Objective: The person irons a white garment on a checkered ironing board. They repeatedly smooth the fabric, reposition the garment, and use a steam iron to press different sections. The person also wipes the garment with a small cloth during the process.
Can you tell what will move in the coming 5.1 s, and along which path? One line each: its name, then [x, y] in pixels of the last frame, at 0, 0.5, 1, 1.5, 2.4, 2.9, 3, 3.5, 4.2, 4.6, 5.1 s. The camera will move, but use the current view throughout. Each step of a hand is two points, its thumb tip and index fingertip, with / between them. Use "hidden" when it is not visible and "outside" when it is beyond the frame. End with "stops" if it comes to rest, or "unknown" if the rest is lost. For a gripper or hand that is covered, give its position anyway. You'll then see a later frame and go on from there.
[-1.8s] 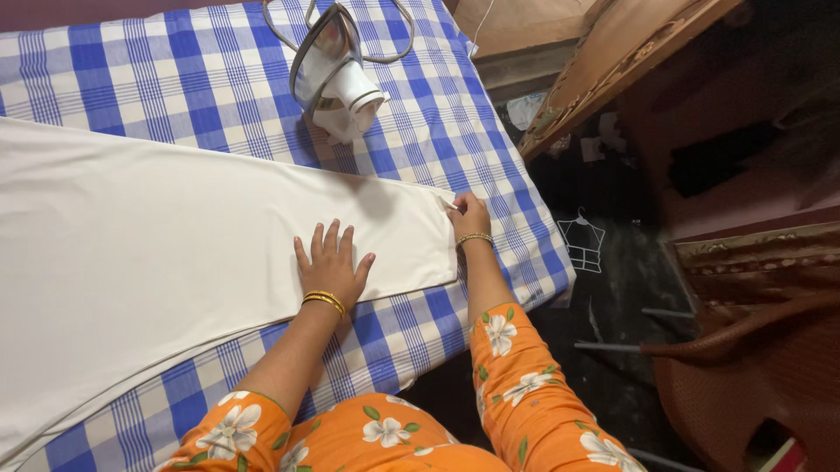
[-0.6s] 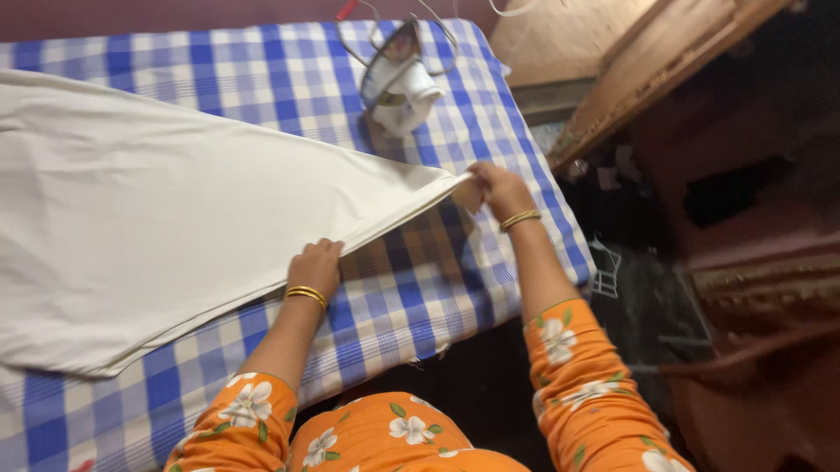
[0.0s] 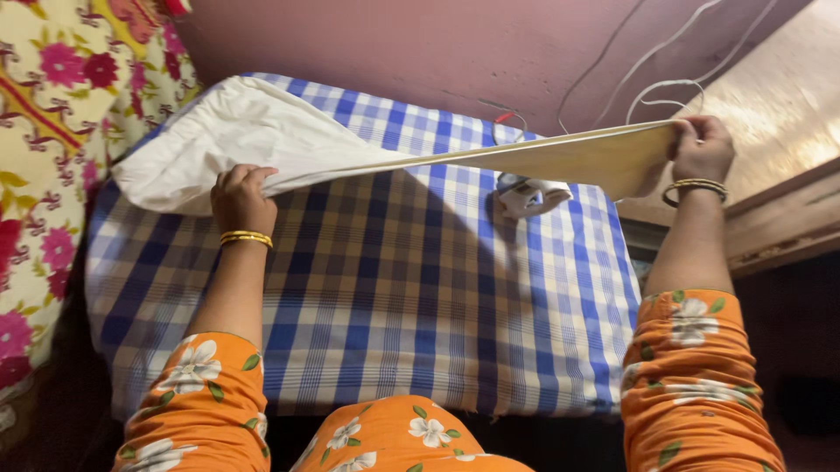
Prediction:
white trousers: [308, 151] [356, 176] [376, 187] [429, 102] [414, 105] [457, 94] [443, 79] [373, 153] [356, 174] [372, 172] [394, 218]
left hand: [256, 191]/[271, 173] [309, 199]/[321, 187] [303, 233]/[319, 231] [231, 36]/[201, 13] [248, 34]/[243, 31] outside outside [387, 65]/[382, 12] [325, 222]/[298, 221] [331, 191]/[329, 198] [317, 256]/[314, 260]
right hand: [679, 120]/[678, 123] [765, 122]/[764, 126] [731, 154]/[736, 156] [760, 58]/[758, 55] unknown

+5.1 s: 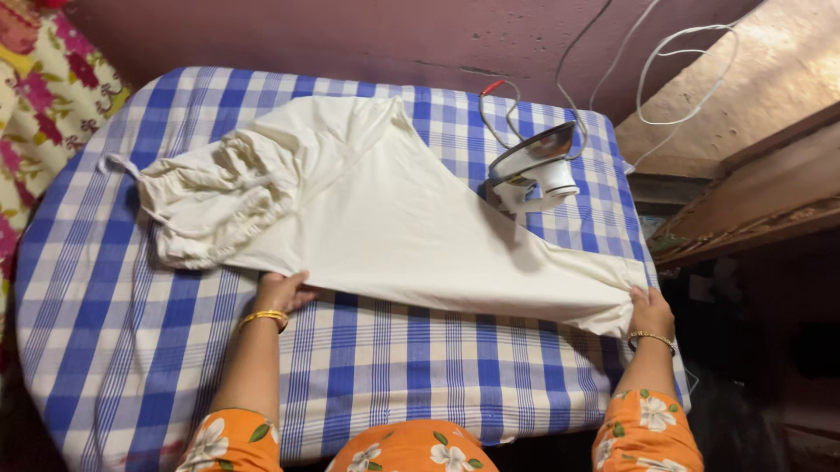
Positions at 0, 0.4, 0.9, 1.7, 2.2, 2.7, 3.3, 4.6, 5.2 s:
white trousers: [381, 216] [378, 223] [387, 214] [355, 210] [342, 209] [340, 196] [335, 203] [359, 254] [367, 258]
left hand: [301, 268]/[299, 272] [281, 233]/[226, 202] [295, 183]/[273, 177] [248, 257]/[177, 259] [198, 214]/[194, 211] [180, 203]/[173, 197] [145, 232]/[152, 230] [234, 193]/[202, 188] [286, 233]/[269, 225]
right hand: [630, 290]/[634, 289] [594, 291]/[605, 285] [594, 288]/[605, 287] [534, 261]/[531, 249] [500, 242]/[517, 222] [332, 264]/[323, 251] [347, 276]/[335, 274] [397, 157]/[401, 143] [412, 149]/[414, 151]

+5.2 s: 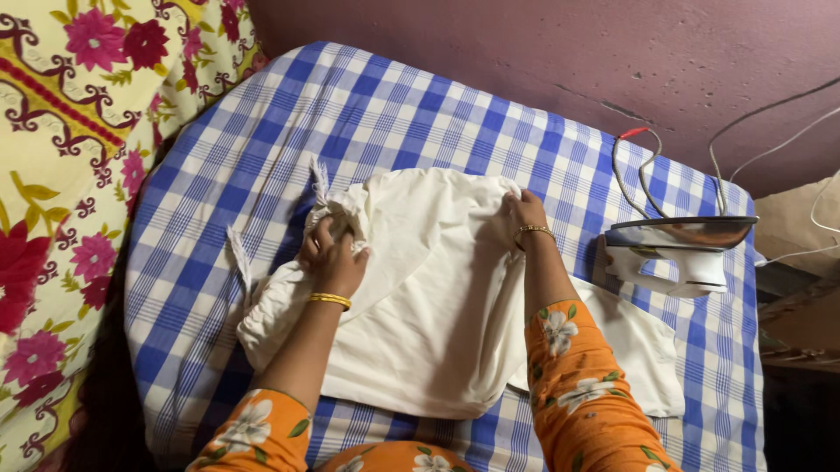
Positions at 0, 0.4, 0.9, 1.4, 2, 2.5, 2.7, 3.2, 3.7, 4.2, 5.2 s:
white trousers: [433, 295] [431, 296] [435, 303] [436, 301] [426, 264] [419, 234] [422, 233] [419, 236] [424, 243] [427, 242] [421, 268]
left hand: [364, 253]/[350, 240] [362, 226]/[312, 209] [355, 243]/[351, 229] [371, 229]/[346, 224] [294, 152]/[291, 136] [308, 115]/[276, 82] [374, 155]/[372, 121] [340, 140]/[323, 109] [352, 222]/[317, 177] [235, 250]/[227, 244] [267, 304]/[263, 305]
right hand: [509, 192]/[508, 193] [505, 192]/[505, 199] [506, 199]/[502, 204] [510, 193]/[506, 197] [499, 153]/[494, 159] [484, 141]/[499, 135] [443, 155]/[458, 132] [474, 170]/[500, 151] [465, 195]/[488, 174] [374, 270]/[373, 252] [330, 343]/[330, 340]

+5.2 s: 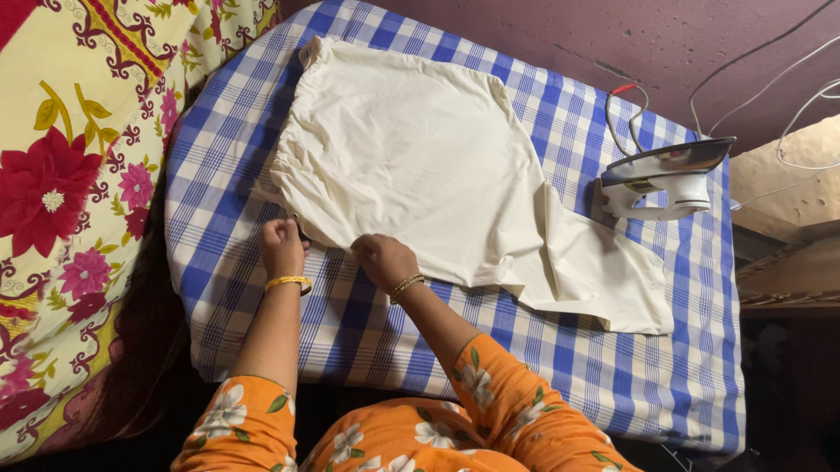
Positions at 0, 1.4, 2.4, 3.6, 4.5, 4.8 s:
white trousers: [440, 190] [453, 175] [471, 188] [480, 196] [511, 217] [502, 211]
left hand: [296, 221]/[291, 224] [438, 231]/[433, 205] [572, 322]/[588, 288] [630, 336]/[640, 298] [689, 350]/[699, 323] [668, 350]/[684, 317]
right hand: [358, 250]/[357, 249] [453, 223]/[454, 214] [601, 283]/[608, 274] [638, 269]/[635, 268] [704, 300]/[703, 291] [686, 300]/[692, 293]

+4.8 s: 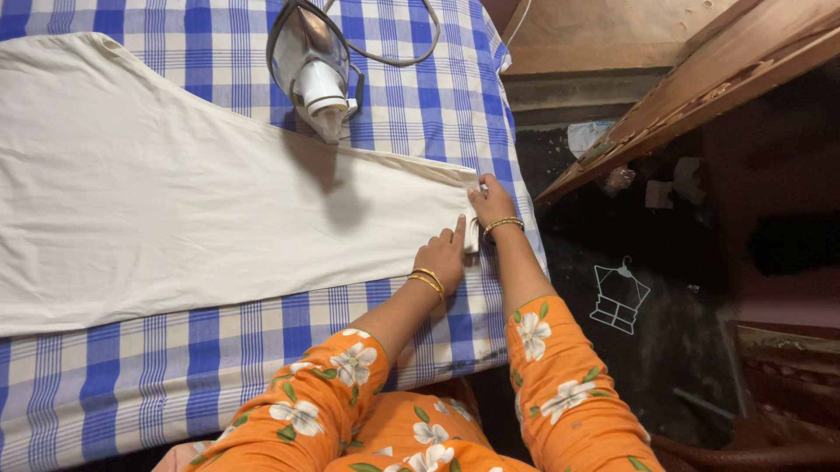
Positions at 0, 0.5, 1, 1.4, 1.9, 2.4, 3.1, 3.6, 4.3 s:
white trousers: [157, 203] [160, 197] [116, 196] stops
left hand: [457, 260]/[461, 217] [379, 239]/[388, 221] [307, 226]/[285, 188] [310, 225]/[288, 186] [310, 223]/[288, 185] [310, 225]/[288, 186] [308, 228]/[283, 187] [319, 256]/[299, 209] [299, 303]/[289, 264]
right hand: [469, 193]/[478, 181] [434, 205]/[437, 175] [356, 227]/[385, 189] [385, 197]/[420, 164] [339, 119]/[366, 92] [341, 195]/[367, 158] [341, 235]/[383, 195] [507, 271]/[546, 266] [307, 283]/[327, 244]

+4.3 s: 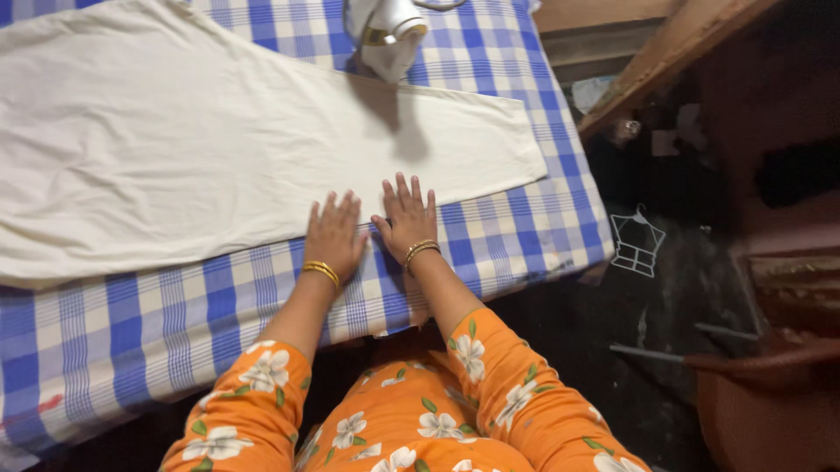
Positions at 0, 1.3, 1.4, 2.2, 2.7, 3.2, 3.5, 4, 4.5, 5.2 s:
left hand: [370, 234]/[358, 199] [262, 180]/[233, 154] [270, 178]/[240, 153] [241, 193]/[191, 186] [141, 253]/[76, 275] [198, 206]/[158, 191] outside [88, 153]/[53, 125] [147, 126]/[120, 90] outside
right hand: [376, 216]/[390, 180] [347, 157]/[363, 125] [350, 157]/[365, 124] [341, 160]/[339, 130] [339, 167]/[339, 135] [226, 191]/[218, 159] [161, 188]/[160, 153] [107, 228]/[97, 200] [237, 106]/[252, 75] [26, 108]/[14, 66]

